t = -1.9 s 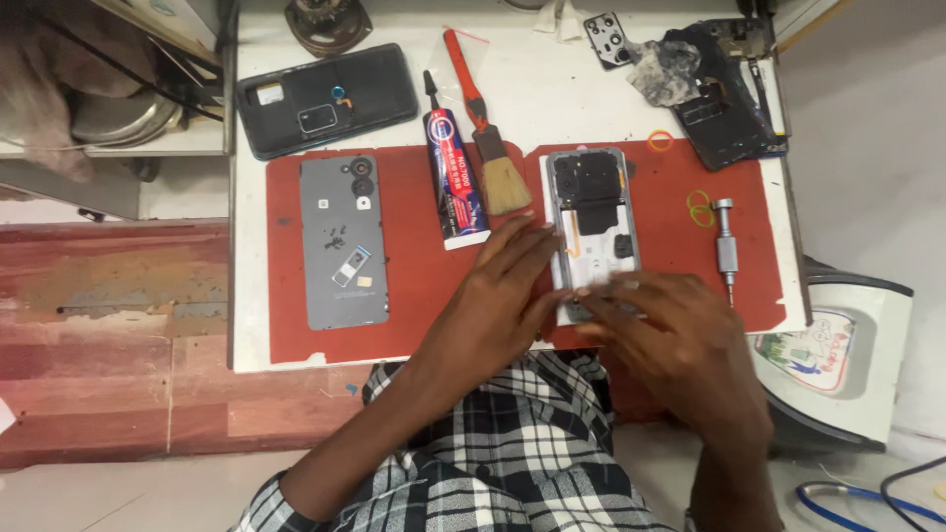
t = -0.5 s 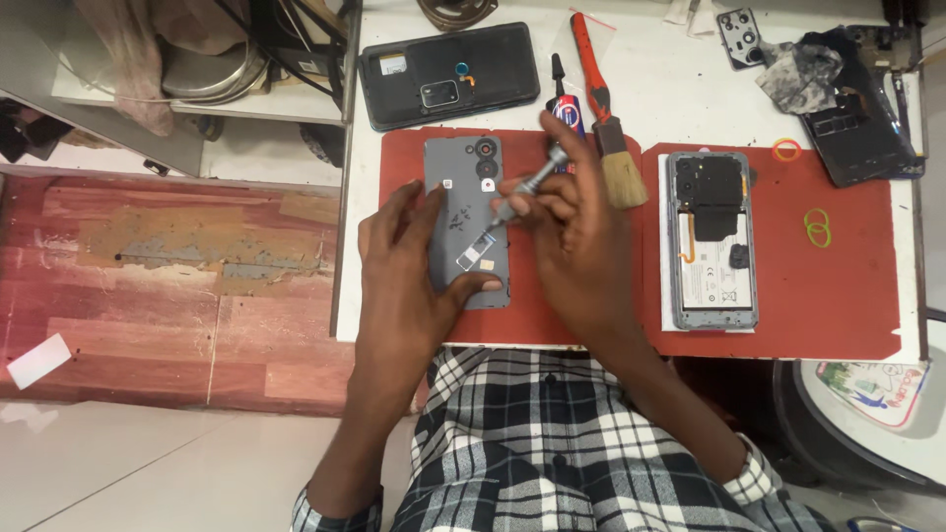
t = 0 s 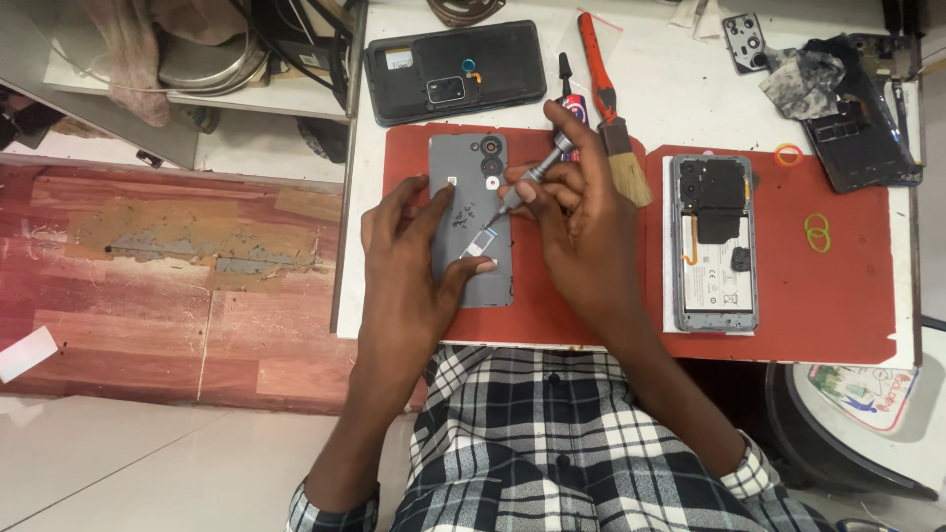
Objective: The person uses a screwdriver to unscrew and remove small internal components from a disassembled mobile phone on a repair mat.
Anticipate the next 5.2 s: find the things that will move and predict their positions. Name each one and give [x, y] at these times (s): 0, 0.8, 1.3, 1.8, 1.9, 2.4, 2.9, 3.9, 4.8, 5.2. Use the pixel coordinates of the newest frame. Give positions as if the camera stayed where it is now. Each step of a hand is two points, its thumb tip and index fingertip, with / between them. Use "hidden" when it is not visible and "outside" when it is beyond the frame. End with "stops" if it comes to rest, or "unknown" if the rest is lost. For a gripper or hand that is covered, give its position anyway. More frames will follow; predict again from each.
silver precision screwdriver: [528, 183] [535, 171] [535, 176] [541, 175] [545, 173] [551, 175] [556, 173] [575, 176] [858, 213] [860, 208]
left hand: [493, 266]/[443, 193] [483, 243]/[456, 185] [482, 213]/[477, 207] [481, 218]/[472, 205] [478, 217]/[473, 202] [476, 220]/[476, 200] [472, 220]/[475, 196] [478, 224]/[484, 202] [688, 302]/[714, 286] [706, 311]/[722, 293]
right hand: [527, 182]/[555, 108] [539, 170]/[577, 108] [539, 172]/[575, 110] [545, 171]/[583, 106] [546, 171]/[584, 105] [552, 170]/[595, 105] [559, 170]/[606, 104] [566, 182]/[629, 109] [844, 209]/[923, 189] [846, 204]/[922, 183]

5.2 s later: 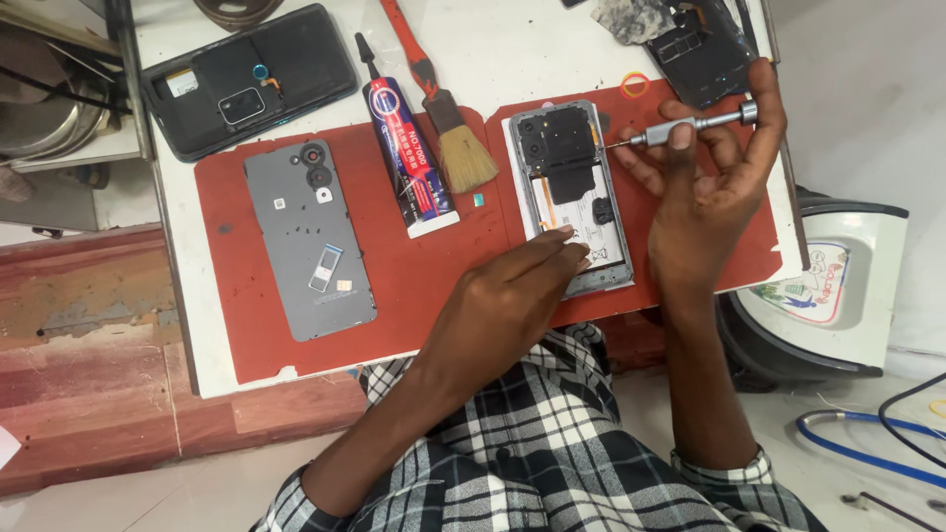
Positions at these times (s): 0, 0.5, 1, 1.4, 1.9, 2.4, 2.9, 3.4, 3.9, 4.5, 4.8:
silver precision screwdriver: [680, 129] [668, 132] [662, 134] [651, 135] [619, 131] [632, 128] [622, 127] [670, 143] [626, 182] stops
left hand: [567, 276]/[576, 255] [555, 279]/[566, 254] [556, 278]/[565, 256] [552, 280]/[565, 257] [554, 282]/[565, 260] [553, 285]/[565, 263] [558, 275]/[560, 255] [548, 234]/[546, 213] [546, 233]/[543, 219] stops
right hand: [676, 125]/[756, 76] [666, 128]/[744, 82] [660, 129]/[739, 80] [650, 136]/[718, 83] [631, 144]/[637, 78] [636, 144]/[652, 69] [639, 125]/[620, 69] [667, 145]/[734, 84] [626, 186]/[695, 119] [624, 193]/[688, 125] [631, 186]/[698, 124]

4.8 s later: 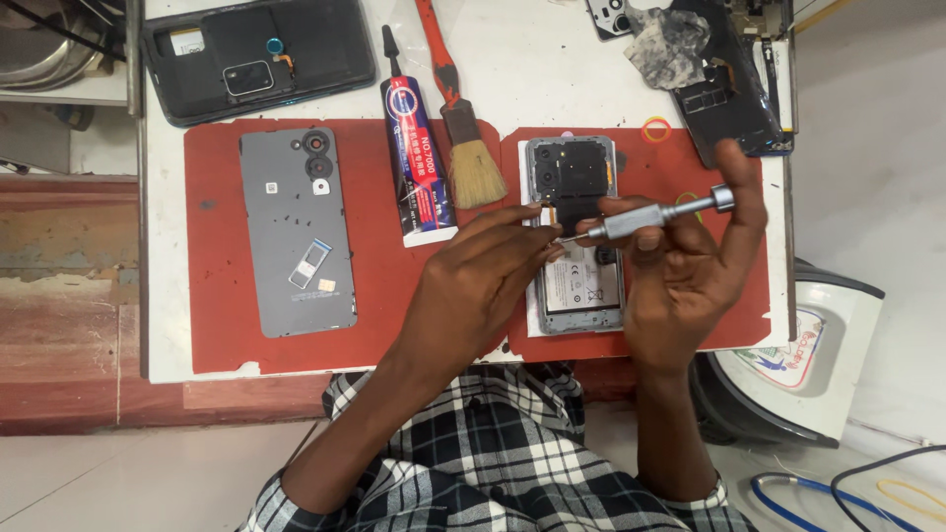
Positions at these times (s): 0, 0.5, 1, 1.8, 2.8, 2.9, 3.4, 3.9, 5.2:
silver precision screwdriver: [646, 219] [646, 220] [681, 191] [657, 176] [655, 174] [645, 177] [623, 183] [622, 175] [630, 215]
right hand: [649, 220]/[726, 169] [648, 230]/[728, 169] [686, 194]/[769, 144] [656, 169]/[738, 113] [653, 170]/[725, 115] [649, 176]/[705, 122] [629, 193]/[660, 138] [629, 183]/[648, 111] [626, 221]/[725, 149]

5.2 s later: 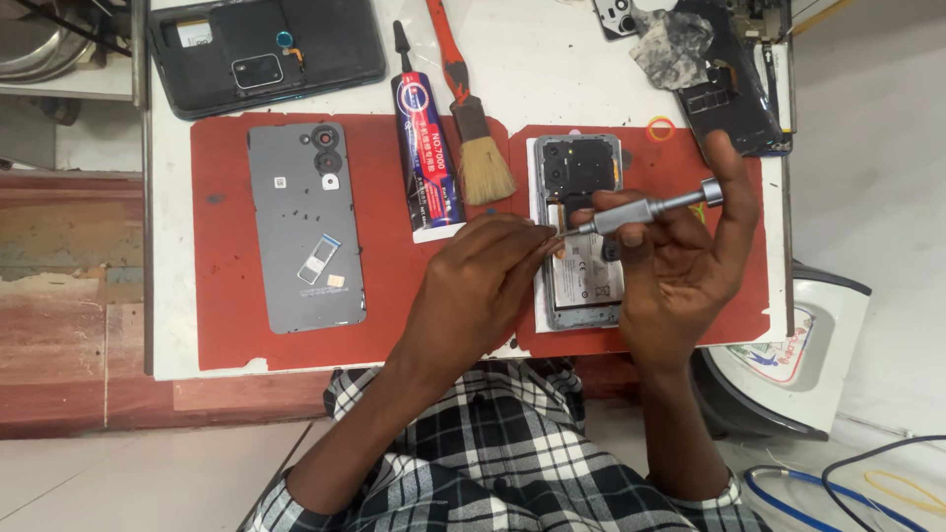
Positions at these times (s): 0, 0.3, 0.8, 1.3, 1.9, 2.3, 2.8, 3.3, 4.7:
silver precision screwdriver: [637, 213] [630, 217] [643, 203] [641, 203] [645, 202] [644, 203] [631, 166] [618, 164] [580, 181]
right hand: [634, 218]/[730, 148] [620, 222]/[710, 154] [642, 211]/[715, 144] [640, 210]/[711, 143] [644, 209]/[720, 147] [646, 209]/[717, 147] [626, 168]/[691, 103] [614, 166]/[672, 104] [598, 190]/[590, 143]

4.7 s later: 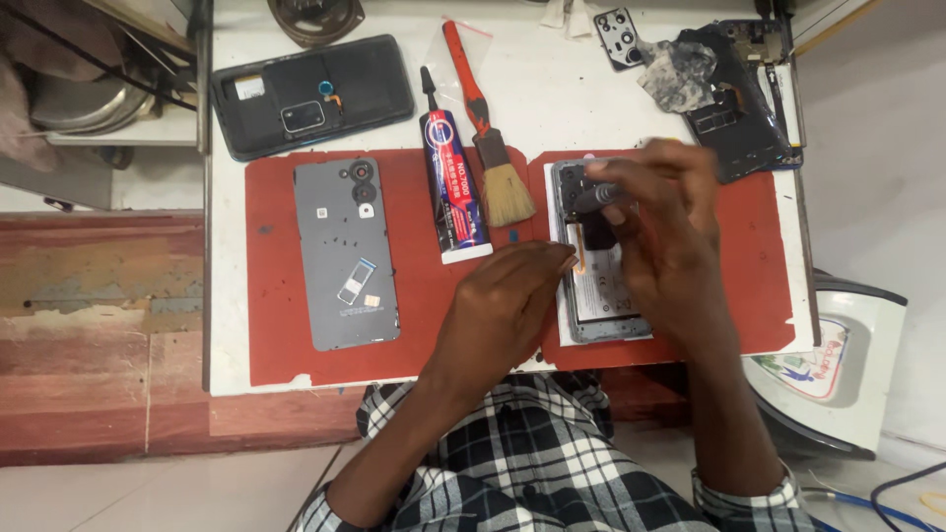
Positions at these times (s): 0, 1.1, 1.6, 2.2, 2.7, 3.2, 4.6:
silver precision screwdriver: [591, 199] [609, 184] [646, 223] [643, 215] [644, 147] [620, 129] [627, 132]
left hand: [553, 277]/[565, 256] [550, 257]/[551, 242] [533, 254]/[542, 233] [537, 257]/[544, 237] [545, 267]/[554, 249] [562, 271]/[569, 255] [562, 268]/[565, 250]
right hand: [609, 207]/[598, 166] [600, 199]/[622, 137] [651, 232]/[725, 163] [643, 224]/[712, 150] [656, 122]/[686, 64] [613, 120]/[635, 60] [615, 143]/[646, 69]

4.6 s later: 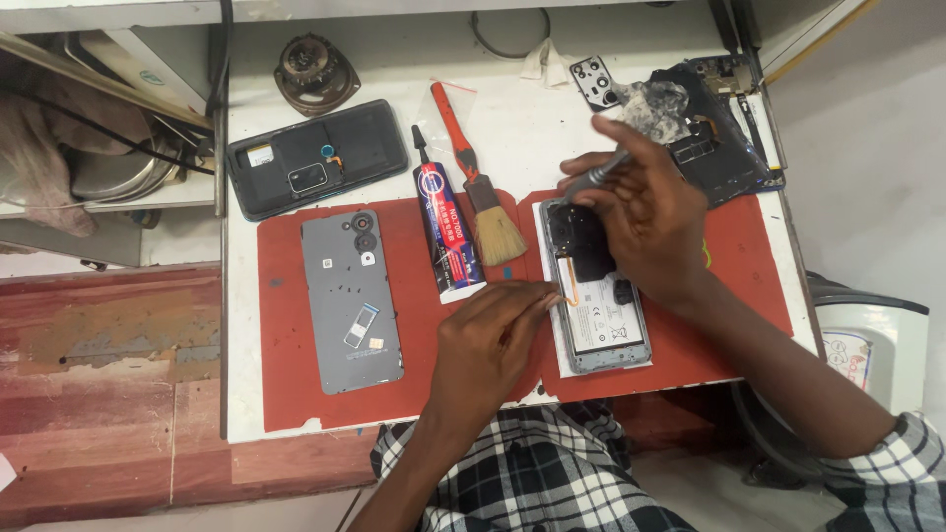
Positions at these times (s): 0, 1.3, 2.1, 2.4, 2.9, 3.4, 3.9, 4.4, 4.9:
silver precision screwdriver: [594, 177] [575, 196] [571, 196] [570, 201] [587, 215] [577, 226] [587, 215] [646, 133] [638, 127]
left hand: [546, 305]/[548, 288] [545, 307]/[547, 292] [546, 304]/[545, 285] [542, 298]/[541, 282] [534, 295]/[536, 279] [529, 292]/[528, 274] [529, 288]/[529, 275] [131, 371]/[119, 346] [91, 424]/[80, 405]
right hand: [585, 187]/[604, 122] [577, 210]/[570, 158] [575, 215]/[563, 157] [572, 213]/[558, 160] [580, 234]/[604, 139] [571, 248]/[583, 155] [588, 232]/[610, 131] [654, 143]/[681, 59] [639, 131]/[670, 57]

